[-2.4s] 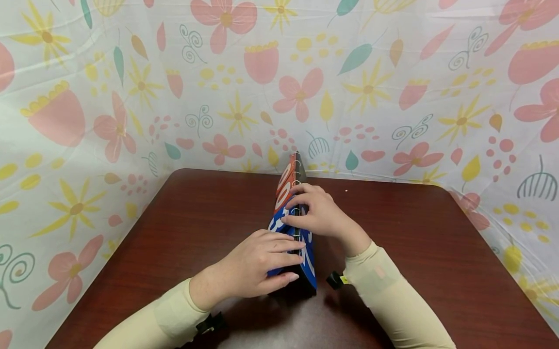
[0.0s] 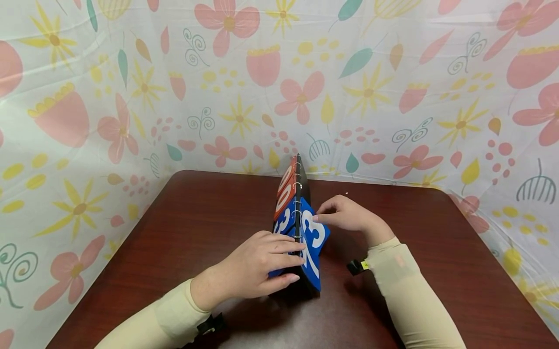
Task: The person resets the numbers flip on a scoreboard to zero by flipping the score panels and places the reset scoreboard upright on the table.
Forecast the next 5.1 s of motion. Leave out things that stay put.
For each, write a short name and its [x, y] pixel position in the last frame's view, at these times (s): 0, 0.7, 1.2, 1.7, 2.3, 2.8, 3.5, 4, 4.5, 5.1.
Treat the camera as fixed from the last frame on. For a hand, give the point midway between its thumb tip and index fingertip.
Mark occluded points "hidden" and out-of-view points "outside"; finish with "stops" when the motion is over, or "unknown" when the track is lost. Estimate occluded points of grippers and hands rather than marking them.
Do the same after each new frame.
blue score card 3/2: [314, 226] [328, 216] [332, 210] [329, 202] [317, 191] [298, 190] [274, 190] [269, 193] [265, 201] [282, 221]
right hand: [323, 221] [338, 204] [350, 192] [348, 184] [334, 176] [304, 195] [295, 204] [295, 205] [293, 212] [294, 218]

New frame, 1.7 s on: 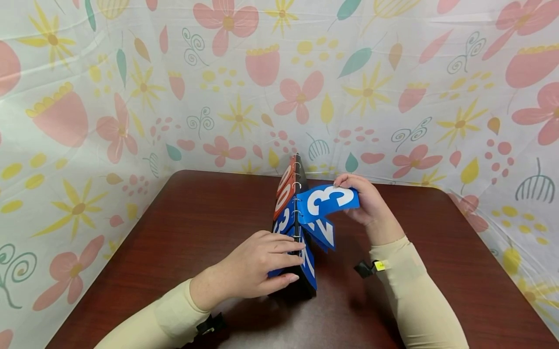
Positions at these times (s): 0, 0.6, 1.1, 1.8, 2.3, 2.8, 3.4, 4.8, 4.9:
blue score card 3/2: [328, 202] [316, 190] [297, 190] [273, 189] [268, 192] [264, 201] [281, 221] stops
right hand: [347, 184] [333, 176] [304, 194] [294, 204] [295, 205] [293, 211] [293, 218] [318, 219] [318, 219]

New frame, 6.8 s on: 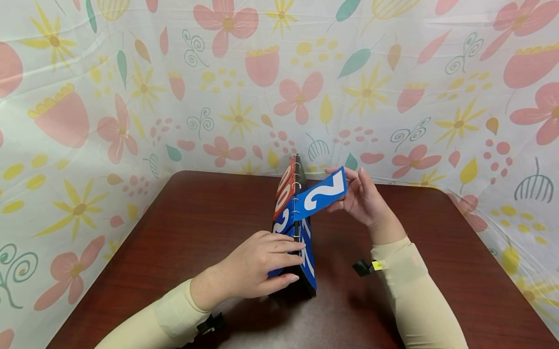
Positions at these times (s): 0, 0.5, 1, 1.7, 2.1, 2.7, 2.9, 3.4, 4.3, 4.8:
blue score card 2/1: [321, 194] [312, 189] [287, 184] [263, 204] [282, 221] stops
blue score card 1/0: [306, 230] [306, 230] [306, 230] [306, 230] [306, 230] [306, 230] [306, 224] [312, 226] [324, 216] [325, 196]
right hand: [350, 171] [316, 191] [303, 198] [295, 209] [295, 215] [309, 206] [312, 213] [320, 224] [333, 205] [348, 174]

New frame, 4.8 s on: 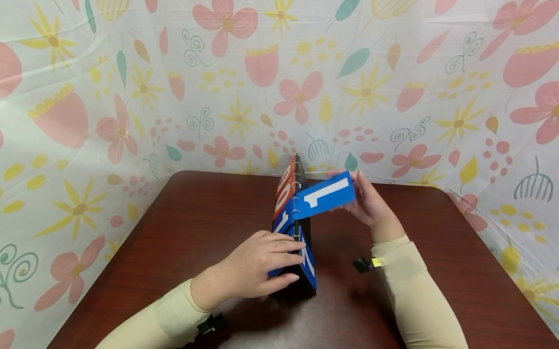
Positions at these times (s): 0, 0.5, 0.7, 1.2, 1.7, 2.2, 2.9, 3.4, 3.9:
blue score card 1/0: [325, 196] [314, 187] [309, 187] [279, 182] [264, 195] [277, 217] [281, 221] [283, 221] [285, 214]
right hand: [348, 174] [322, 184] [312, 194] [297, 199] [295, 207] [295, 211] stops

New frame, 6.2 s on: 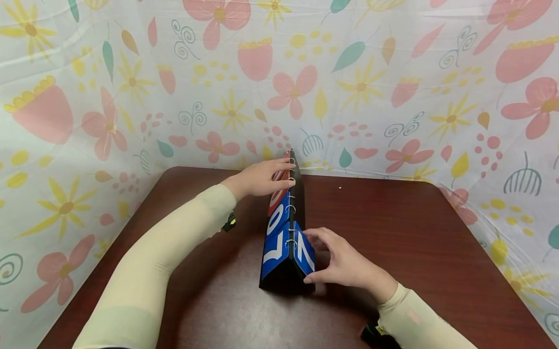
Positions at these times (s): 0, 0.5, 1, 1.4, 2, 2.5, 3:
blue score card 7/6: [304, 253] [303, 249] [313, 258] [314, 258] [317, 257] [326, 247] hidden
right hand: [312, 255] [314, 255] [329, 258] [334, 258] [341, 259] [344, 233] unknown

